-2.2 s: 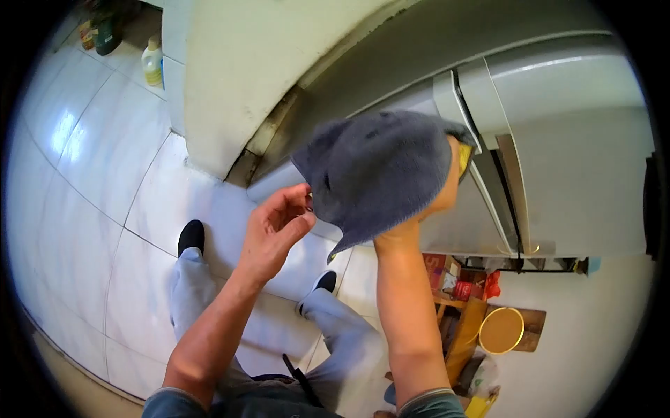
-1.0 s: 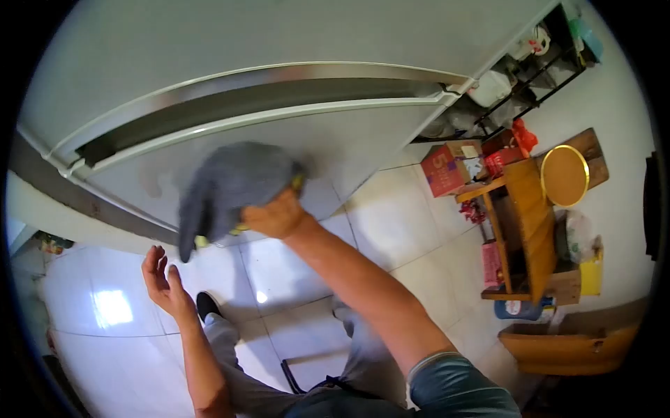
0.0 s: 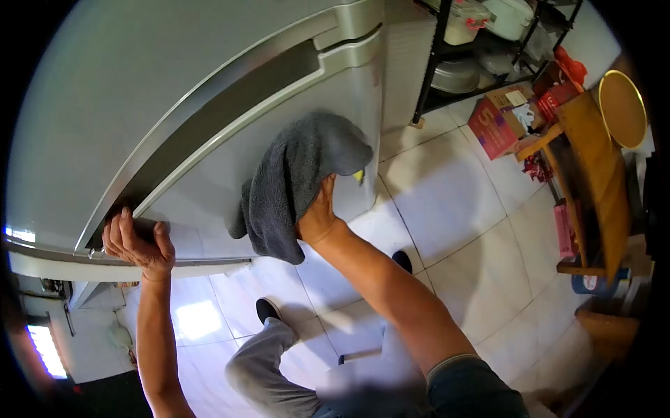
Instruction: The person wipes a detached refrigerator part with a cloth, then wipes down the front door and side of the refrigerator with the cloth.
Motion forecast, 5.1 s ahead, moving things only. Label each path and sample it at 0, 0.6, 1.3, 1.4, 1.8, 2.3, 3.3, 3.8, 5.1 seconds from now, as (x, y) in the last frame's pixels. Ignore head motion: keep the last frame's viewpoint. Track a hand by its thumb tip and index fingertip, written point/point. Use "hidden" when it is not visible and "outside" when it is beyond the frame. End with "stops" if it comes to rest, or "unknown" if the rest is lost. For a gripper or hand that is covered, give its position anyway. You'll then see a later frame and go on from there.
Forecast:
gray and yellow cloth: (295, 180) (348, 182) (376, 176) (345, 175) (382, 190) (373, 212) (338, 224) (319, 235) (357, 213)
left hand: (158, 219)/(123, 206) (155, 223)/(122, 212) (185, 187)/(165, 160) (178, 192)/(154, 162) (159, 203)/(131, 172) (145, 205)/(117, 186) (167, 206)/(148, 173) (189, 199)/(172, 167) (190, 190)/(184, 157)
right hand: (264, 178)/(285, 129) (342, 161)/(347, 150) (361, 152)/(379, 134) (351, 157)/(338, 139) (371, 176)/(380, 162) (375, 191)/(370, 190) (344, 202)/(336, 193) (332, 204)/(312, 196) (374, 184)/(364, 183)

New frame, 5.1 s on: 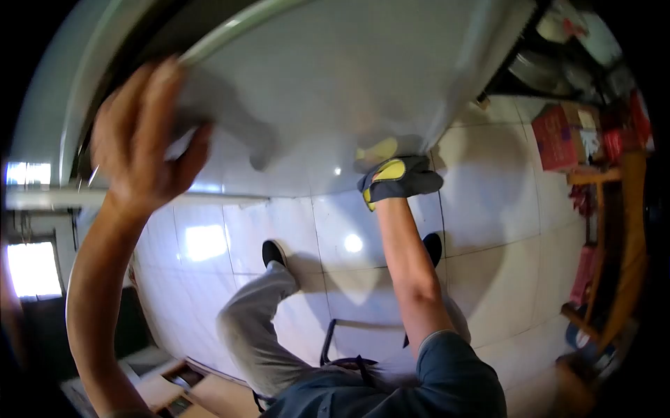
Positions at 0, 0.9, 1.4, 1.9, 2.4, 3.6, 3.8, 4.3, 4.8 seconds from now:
gray and yellow cloth: (400, 180) (286, 192) (288, 201) (276, 201) (292, 200) (97, 229) (102, 233) (115, 197) (120, 181)
left hand: (190, 114)/(173, 65) (224, 248)/(213, 235) (234, 248)/(229, 232) (233, 255)/(228, 240) (237, 249)/(232, 235) (191, 247)/(185, 243) stops
right hand: (428, 154)/(417, 148) (269, 162)/(265, 165) (275, 173)/(272, 176) (264, 163)/(253, 163) (273, 172)/(270, 174) (68, 214)/(77, 204) (87, 219)/(97, 205) (134, 192)/(113, 175) (137, 179)/(115, 160)

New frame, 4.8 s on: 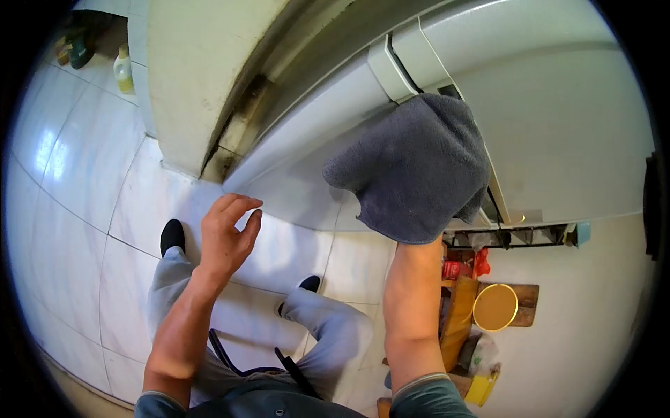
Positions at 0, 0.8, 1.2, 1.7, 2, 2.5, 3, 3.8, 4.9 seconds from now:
gray and yellow cloth: (416, 167) (406, 173) (411, 173) (410, 183) (421, 177) (436, 198) (452, 218) (446, 221) (428, 207)
right hand: (379, 154)/(397, 123) (379, 153)/(401, 123) (383, 161)/(405, 130) (384, 172)/(407, 142) (385, 174)/(407, 142) (410, 174)/(422, 153) (436, 196)/(441, 187) (447, 199)/(455, 188) (422, 179)/(430, 167)

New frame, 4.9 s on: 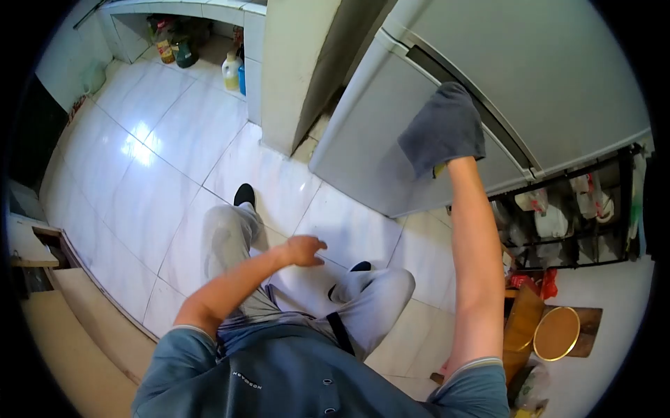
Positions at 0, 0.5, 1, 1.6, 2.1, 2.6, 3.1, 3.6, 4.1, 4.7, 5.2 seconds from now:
gray and yellow cloth: (445, 131) (410, 142) (344, 189) (381, 210) (319, 174) (378, 206) (317, 184) (334, 197) (320, 203) (341, 246) (333, 226)
black-framed stool with red seat: (293, 305) (293, 305) (293, 305) (293, 305) (293, 305) (293, 305) (293, 305) (293, 305) (293, 305) (328, 335) (281, 356)
left hand: (322, 262)/(323, 246) (322, 205)/(322, 193) (313, 206)/(315, 190) (310, 221)/(313, 208) (304, 216)/(308, 206) (303, 217)/(309, 209) (306, 208)/(307, 195) (327, 185)/(325, 188) (312, 192)/(316, 201) (344, 232)/(339, 240) (339, 211)/(334, 218)
right hand: (433, 107)/(439, 100) (390, 135)/(395, 126) (337, 180)/(339, 179) (396, 191)/(389, 184) (321, 155)/(312, 151) (377, 185)/(370, 182) (321, 170)/(312, 165) (329, 183)/(327, 179) (315, 195)/(316, 195) (317, 313)/(319, 315) (293, 358)/(296, 358)

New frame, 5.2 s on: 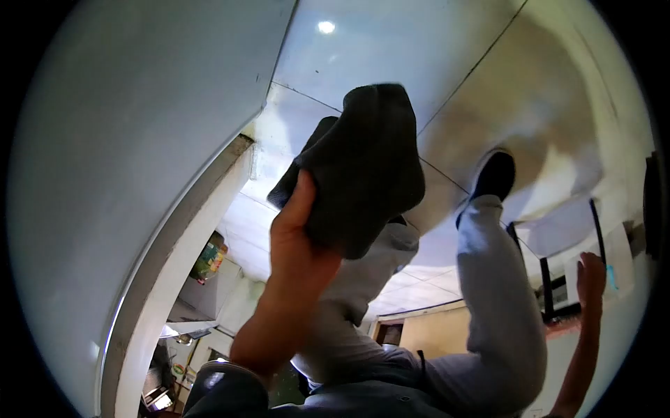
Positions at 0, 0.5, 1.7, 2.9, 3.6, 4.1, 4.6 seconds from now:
gray and yellow cloth: (358, 167) (382, 181) (375, 147) (281, 41) outside outside outside
black-framed stool with red seat: (565, 277) (591, 262) stops
left hand: (295, 169)/(333, 145) (360, 191)/(369, 190) (262, 73)/(278, 84) (240, 114)/(248, 104) (236, 124)/(241, 116) stops
right hand: (581, 257)/(584, 248) (402, 241)/(377, 169) (372, 156)/(369, 140) (274, 40)/(286, 38) outside outside outside

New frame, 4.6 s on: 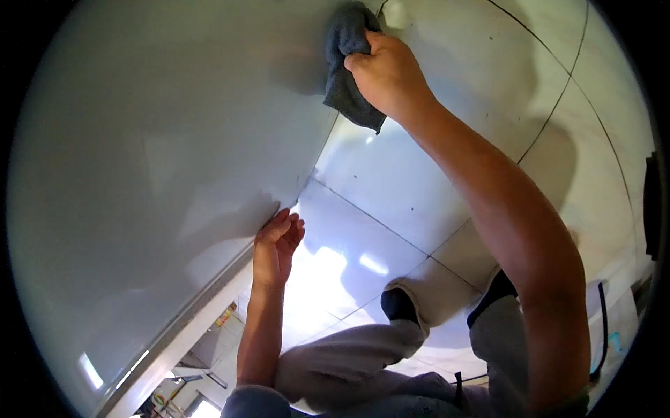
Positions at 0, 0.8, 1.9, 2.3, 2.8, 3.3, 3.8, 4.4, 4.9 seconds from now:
gray and yellow cloth: (349, 68) (277, 261) (223, 316) (208, 307) (205, 305) (204, 311) (204, 310) (190, 328) hidden
left hand: (283, 219)/(289, 210) (250, 247)/(275, 232) (165, 307)/(185, 280) (161, 302)/(175, 287) (165, 305)/(176, 288) (171, 303)/(185, 309) (178, 302)/(188, 308) (159, 321)/(178, 317) outside/(87, 305)
right hand: (350, 58)/(351, 49) (269, 261)/(280, 253) (362, 34)/(369, 43) (377, 5)/(382, 16) (380, 0)/(382, 5) outside unknown

